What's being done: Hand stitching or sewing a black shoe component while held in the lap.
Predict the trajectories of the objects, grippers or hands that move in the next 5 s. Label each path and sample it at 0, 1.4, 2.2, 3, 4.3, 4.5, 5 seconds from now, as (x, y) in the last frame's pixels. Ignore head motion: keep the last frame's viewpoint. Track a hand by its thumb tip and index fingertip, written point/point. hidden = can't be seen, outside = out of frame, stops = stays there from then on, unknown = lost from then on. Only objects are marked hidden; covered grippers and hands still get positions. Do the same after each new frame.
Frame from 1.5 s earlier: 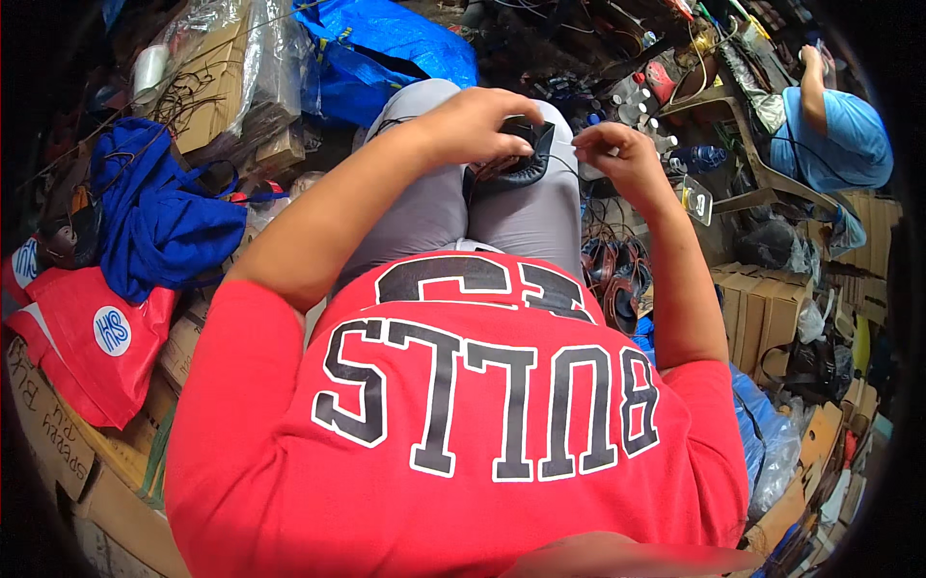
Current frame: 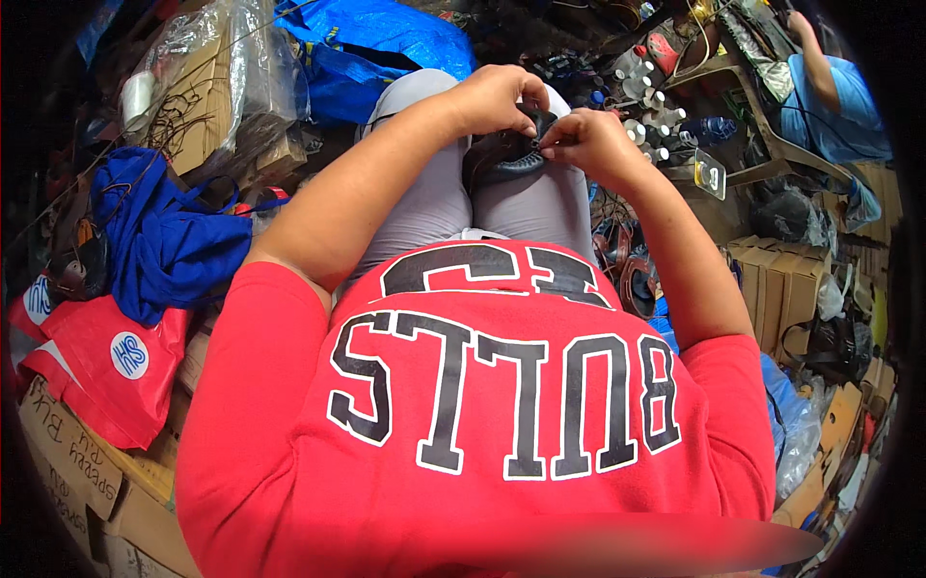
black leather shoe upper: (509, 152) (531, 134) (515, 143) (529, 136) (510, 142) (519, 149) (520, 153)
black stitching thread: (567, 156) (566, 142) (577, 173) (569, 153) (564, 148) (571, 150) (569, 155)
metal sewing needle: (541, 146) hidden hidden hidden (554, 127) (554, 139) (557, 144)
left hand: (527, 131)/(545, 106) (512, 172)/(515, 148) (510, 113)/(508, 95) (532, 172)/(512, 155) (492, 123)/(507, 105) (545, 133)/(547, 120) (539, 140)/(557, 137)
right hand: (549, 153)/(544, 143) (544, 120)/(541, 98) (550, 146)/(572, 164) (571, 114)/(562, 111) (578, 141)/(565, 127) (577, 153)/(568, 138) (582, 158)/(574, 146)

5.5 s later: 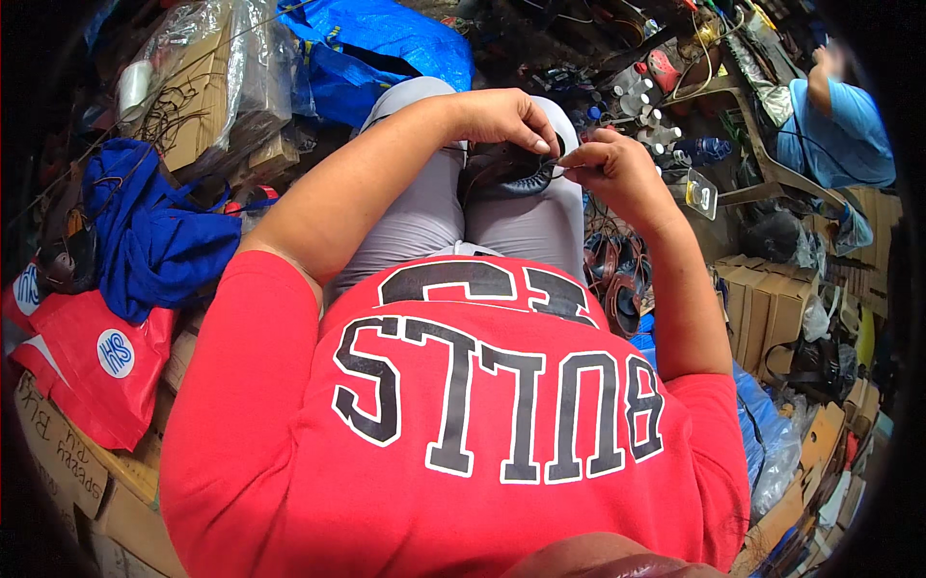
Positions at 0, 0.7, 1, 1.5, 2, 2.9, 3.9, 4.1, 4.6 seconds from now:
metal sewing needle: (553, 163) (553, 162) (546, 158) (554, 165) (549, 160) (532, 159) (534, 161) (533, 160) (543, 159)
left hand: (543, 157)/(556, 155) (541, 157)/(555, 152) (543, 155)/(553, 151) (534, 159)/(554, 156) (539, 157)/(556, 155) (521, 139)/(545, 129) (503, 159)/(514, 152) (502, 159)/(516, 152) (509, 162)/(525, 153)

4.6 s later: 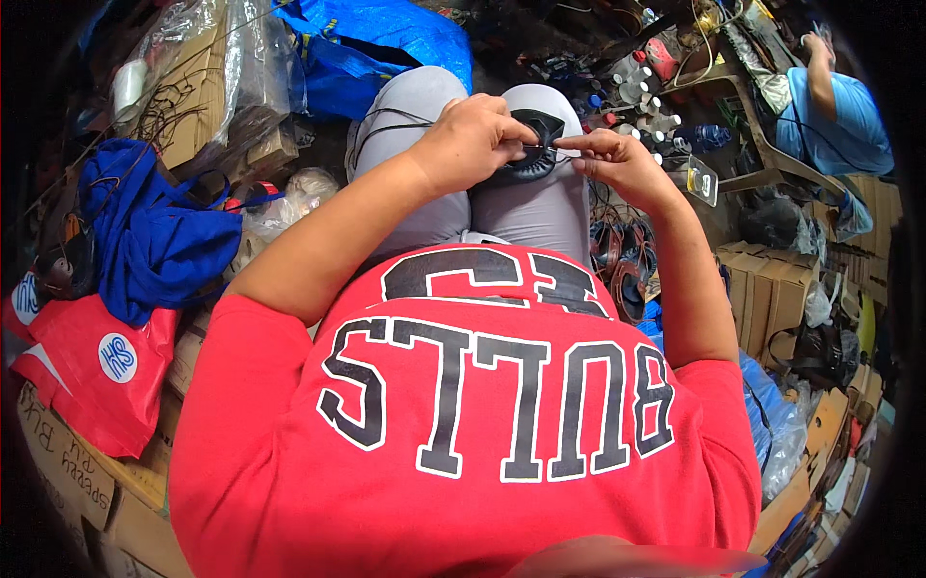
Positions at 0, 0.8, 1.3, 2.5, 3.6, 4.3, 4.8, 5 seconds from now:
black stitching thread: (567, 159) (574, 163) (566, 161) (433, 124) (565, 156) (561, 155) (576, 163) (577, 164)
left hand: (514, 149)/(530, 140) (529, 145)/(523, 140) (521, 144)/(523, 142) (375, 115)/(369, 120) (448, 148)/(468, 117) (448, 108)/(463, 79) (538, 140)/(534, 134) (543, 140)/(543, 136)
right hand: (576, 166)/(559, 146) (556, 151)/(561, 147) (581, 178)/(585, 177) (695, 132)/(685, 131) (587, 197)/(585, 151) (621, 153)/(611, 139) (572, 142)/(566, 134) (568, 152)/(560, 141)

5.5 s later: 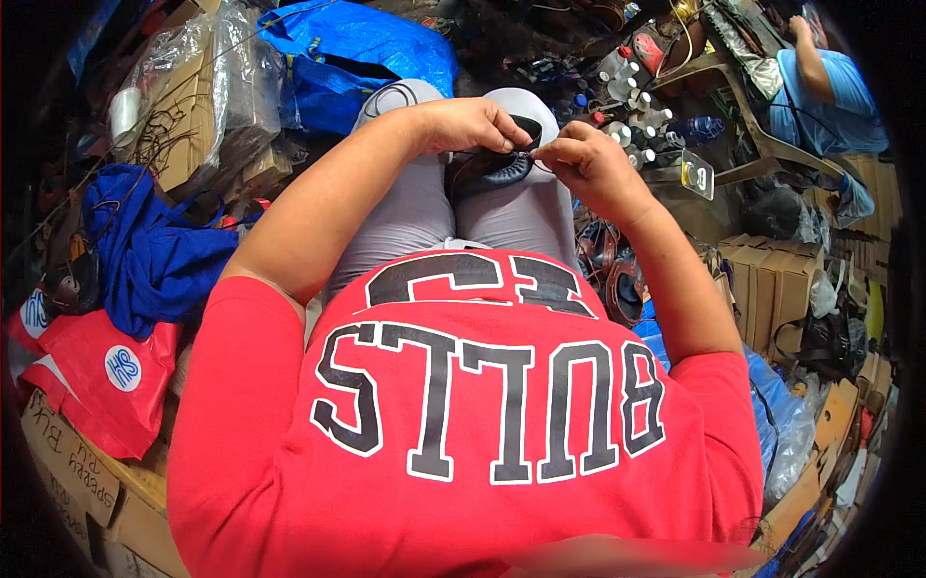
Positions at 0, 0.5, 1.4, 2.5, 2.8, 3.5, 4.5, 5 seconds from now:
black stitching thread: (547, 171) (393, 99) (553, 160) (548, 168) (535, 147) (537, 172) (556, 174) (551, 165)
left hand: (510, 154)/(529, 149) (515, 145)/(528, 132) (413, 48)/(398, 92) (498, 132)/(500, 111) (523, 155)/(519, 143) (507, 148)/(525, 143) (512, 149)/(527, 142) (499, 123)/(523, 114)
right hand: (554, 164)/(539, 156) (541, 155)/(530, 153) (620, 127)/(614, 163) (523, 133)/(539, 136) (538, 176)/(556, 189) (554, 174)/(544, 161) (547, 166)/(534, 154) (536, 168)/(529, 153)

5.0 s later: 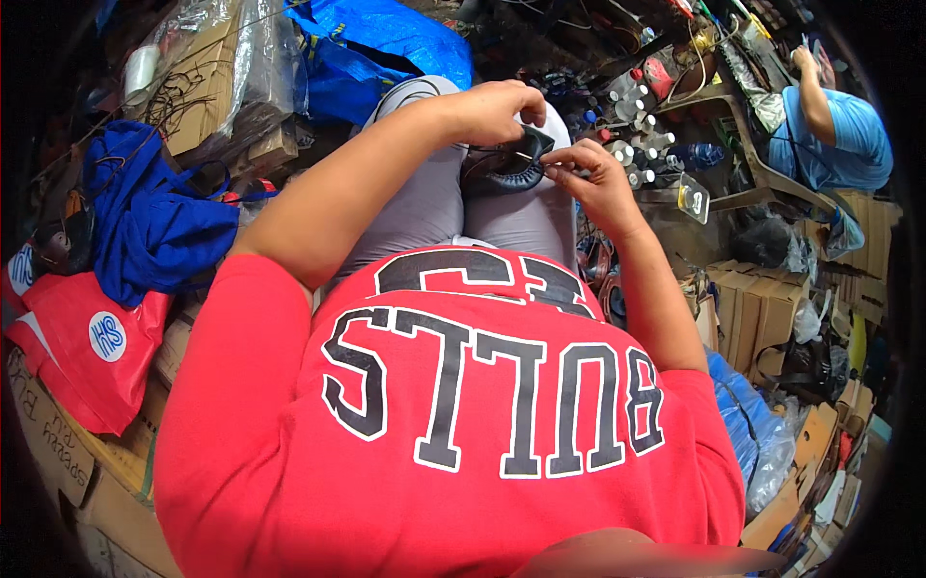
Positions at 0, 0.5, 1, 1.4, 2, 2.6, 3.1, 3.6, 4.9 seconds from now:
black stitching thread: (564, 173) (552, 179) (556, 181) (556, 183) (556, 182) (559, 184) (560, 189) (558, 185) (555, 135)
left hand: (519, 128)/(542, 122) (492, 151)/(504, 141) (497, 155)/(511, 150) (494, 154)/(511, 151) (499, 157)/(514, 153) (516, 161)/(523, 150) (516, 165)/(516, 157) (513, 156)/(512, 153) (479, 149)/(483, 146)
right hand: (550, 174)/(544, 159) (562, 187)/(545, 164) (566, 177)/(544, 163) (568, 180)/(545, 164) (564, 176)/(546, 164) (551, 174)/(541, 157) (546, 174)/(548, 169) (594, 194)/(593, 197) (594, 75)/(575, 72)

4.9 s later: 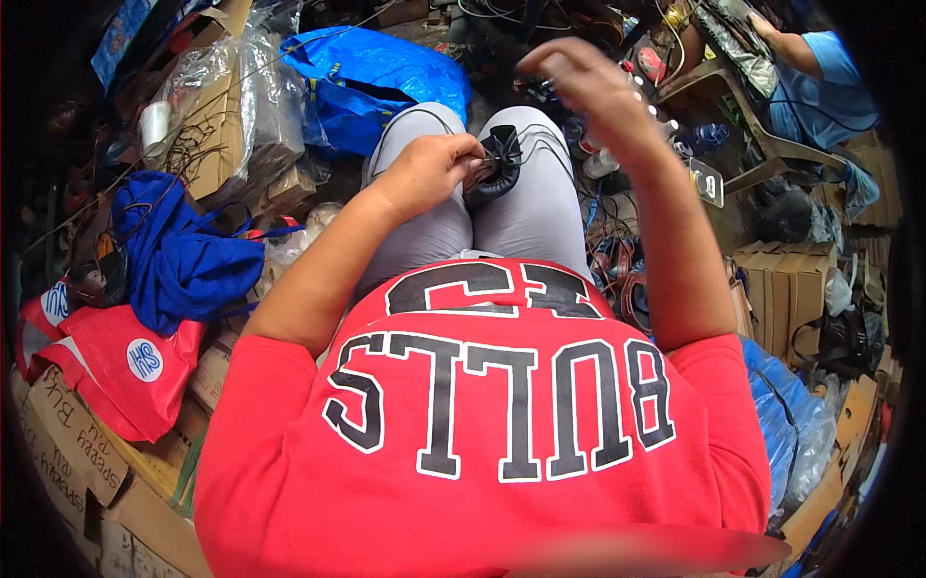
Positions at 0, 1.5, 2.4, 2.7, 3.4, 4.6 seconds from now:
black stitching thread: (537, 139) (447, 154) (437, 150) (562, 162) (444, 142) (557, 176)
metal sewing needle: hidden hidden hidden hidden (567, 132) (541, 158)
left hand: (471, 164)/(475, 161) (259, 130)/(259, 111) (387, 130)/(387, 111) (527, 143)/(528, 121) (422, 128)/(427, 124) (526, 160)/(540, 152)
right hand: (555, 73)/(540, 74) (747, 228)/(744, 206) (623, 162)/(614, 155) (568, 129)/(565, 126) (578, 133)/(575, 131) (563, 166)/(553, 159)

